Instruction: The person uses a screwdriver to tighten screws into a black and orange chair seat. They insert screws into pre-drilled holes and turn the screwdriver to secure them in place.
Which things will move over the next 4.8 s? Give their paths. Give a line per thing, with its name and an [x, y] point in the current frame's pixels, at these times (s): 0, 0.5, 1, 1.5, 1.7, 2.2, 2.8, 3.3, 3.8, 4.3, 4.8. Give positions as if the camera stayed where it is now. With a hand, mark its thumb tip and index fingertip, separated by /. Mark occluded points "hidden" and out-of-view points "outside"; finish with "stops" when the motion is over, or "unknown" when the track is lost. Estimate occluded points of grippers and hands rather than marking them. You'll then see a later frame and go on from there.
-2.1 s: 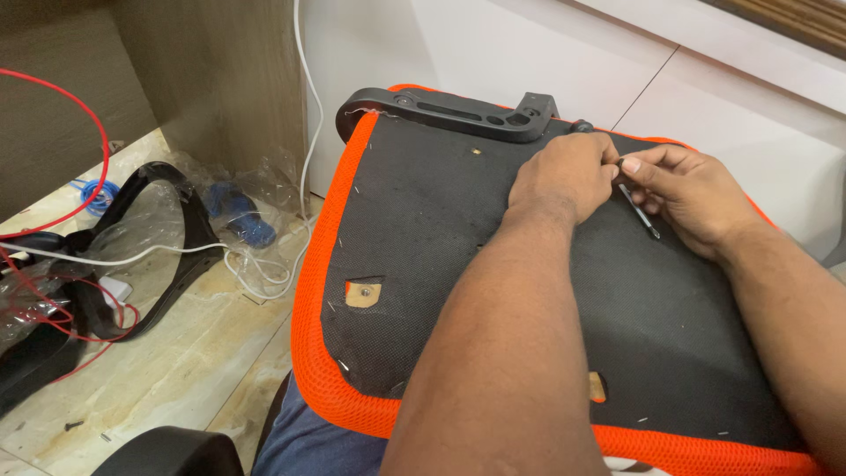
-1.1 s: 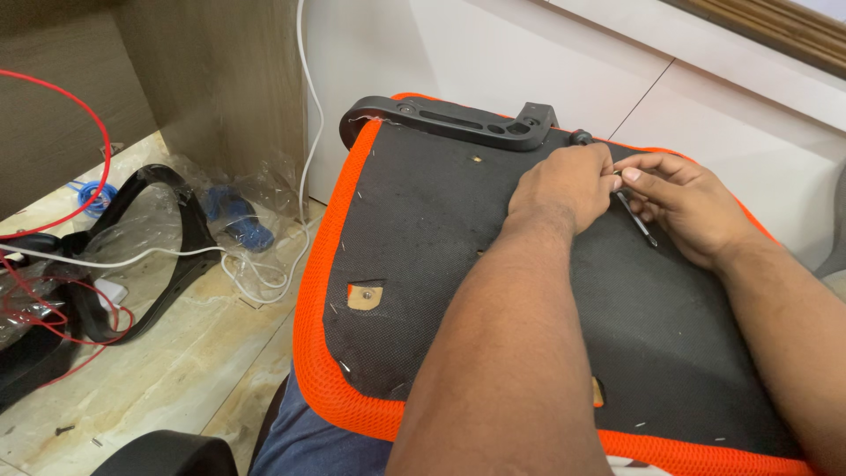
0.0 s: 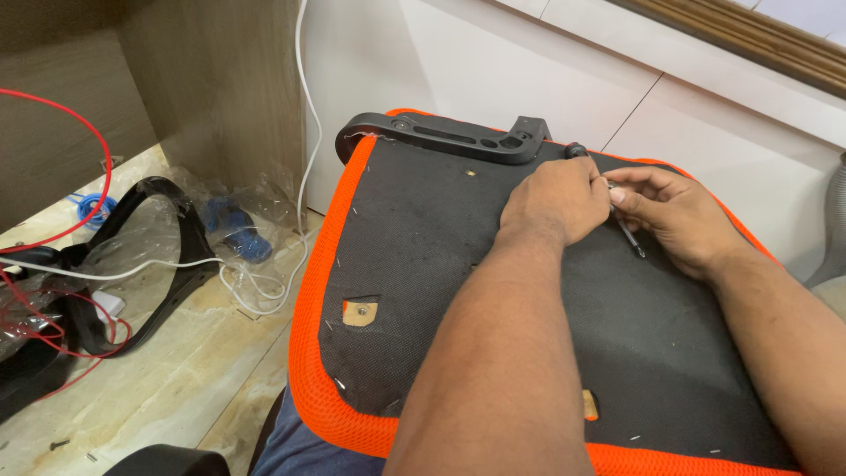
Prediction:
red and black screwdriver: [616, 216] [616, 216] [616, 216] [616, 216] [616, 216] [612, 196] [710, 143] [703, 136] [703, 130] [709, 128] [722, 118]
left hand: [596, 184]/[589, 189] [610, 198]/[604, 183] [612, 196]/[602, 187] [612, 194]/[603, 199] [618, 193]/[603, 198] [595, 195]/[593, 181] [620, 193]/[613, 183] [625, 177]/[620, 180] [632, 177]/[626, 172] [628, 178]/[628, 170] [641, 184]/[624, 175]
right hand: [616, 193]/[604, 183] [616, 201]/[612, 183] [614, 201]/[608, 181] [616, 201]/[611, 181] [618, 202]/[612, 177] [621, 219]/[635, 235] [691, 162]/[680, 172] [672, 158]/[674, 159] [668, 155]/[677, 150] [676, 151]/[687, 146] [683, 142]/[696, 129]

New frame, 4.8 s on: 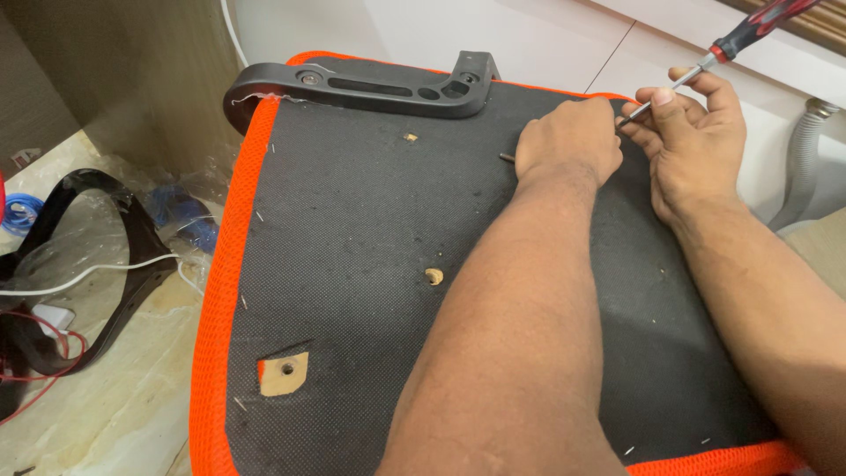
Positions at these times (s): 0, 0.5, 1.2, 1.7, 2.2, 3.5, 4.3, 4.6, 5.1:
red and black screwdriver: [719, 54] [707, 42] [695, 36] [691, 38] [687, 33] [694, 53] [702, 61] [706, 68] [694, 57]
small dark screw: [620, 124] [614, 126] [614, 125] [611, 130] [606, 142] [602, 156] stops
left hand: [614, 145]/[595, 135] [605, 145]/[598, 144] [603, 144]/[596, 142] [606, 148]/[589, 147] [580, 172]/[576, 166] [565, 180]/[561, 182] [558, 184]/[553, 187] stops
right hand: [662, 90]/[677, 74] [652, 89]/[667, 69] [641, 90]/[654, 73] [640, 92]/[633, 87] [631, 103]/[632, 91] [636, 113]/[623, 100] [636, 114]/[624, 98] [631, 116]/[626, 113] [629, 117]/[626, 102]

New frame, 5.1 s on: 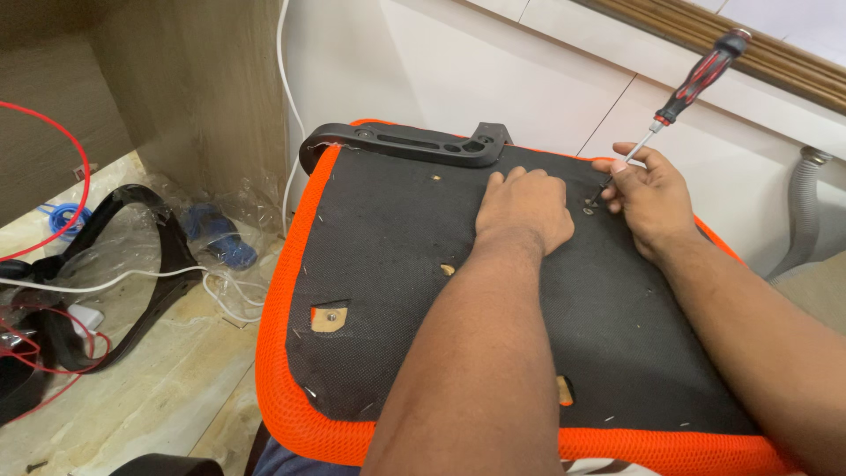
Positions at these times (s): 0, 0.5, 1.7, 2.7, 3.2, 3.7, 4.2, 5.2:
red and black screwdriver: [662, 119] [642, 115] [658, 117] [668, 124] [658, 118] [654, 121] [664, 119] [650, 112]
right hand: [616, 162]/[615, 151] [614, 162]/[611, 160] [619, 164]/[612, 155] [617, 163]/[621, 162] [615, 164]/[616, 154] [608, 167]/[603, 160] [616, 165]/[604, 164] [614, 163]/[613, 162]

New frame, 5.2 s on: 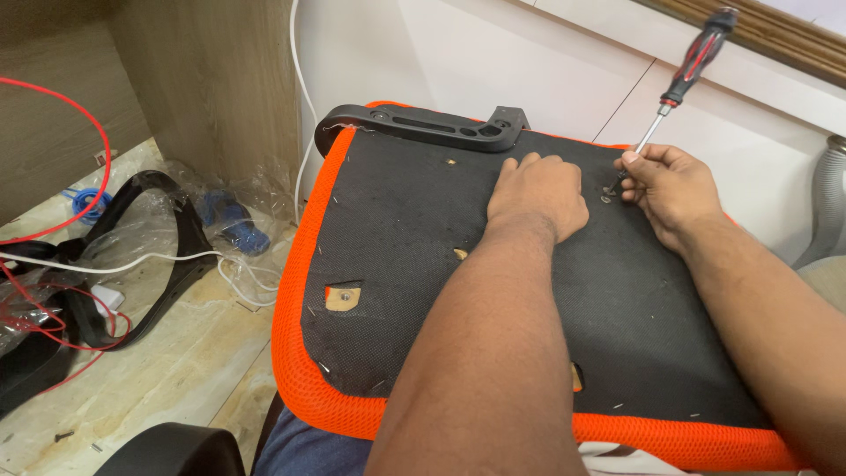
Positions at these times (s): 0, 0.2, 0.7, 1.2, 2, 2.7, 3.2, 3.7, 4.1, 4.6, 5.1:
red and black screwdriver: [669, 102] [694, 120] [710, 133] [698, 116] [663, 107] [542, 172] [545, 179] stops
left hand: [572, 202]/[567, 204] [570, 200]/[566, 201] [569, 199]/[566, 203] [568, 201]/[565, 206] [571, 201]/[568, 204] [565, 195]/[574, 169] [560, 196]/[561, 181] [558, 194]/[559, 182] [558, 195]/[558, 181] stops
right hand: [629, 154]/[628, 154] [632, 159]/[632, 149] [637, 157]/[624, 147] [634, 154]/[632, 156] [625, 156]/[626, 156] [603, 196]/[590, 189] [610, 180]/[610, 177] [618, 185]/[613, 177] [614, 187]/[610, 174] [618, 177]/[617, 167] [613, 182]/[624, 175]

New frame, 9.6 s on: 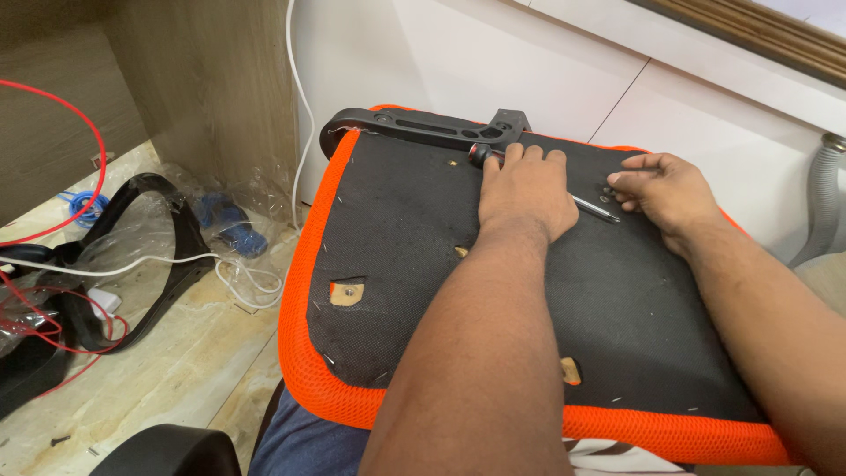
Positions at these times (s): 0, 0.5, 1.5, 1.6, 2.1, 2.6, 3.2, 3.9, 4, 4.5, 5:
left hand: [551, 194]/[550, 173] [551, 193]/[549, 174] [553, 195]/[551, 173] [554, 195]/[551, 173] [557, 196]/[553, 174] [562, 204]/[545, 175] [566, 206]/[552, 184] [575, 204]/[563, 179] [575, 206]/[563, 182] [577, 203]/[567, 187] [577, 202]/[569, 187]
right hand: [617, 181]/[628, 169] [620, 174]/[622, 165] [615, 181]/[622, 176] [620, 177]/[623, 166] [621, 180]/[621, 171] [616, 187]/[623, 175] [622, 193]/[623, 181] [623, 190]/[632, 182] [626, 191]/[630, 180] [633, 194]/[647, 187] [638, 191]/[642, 182]

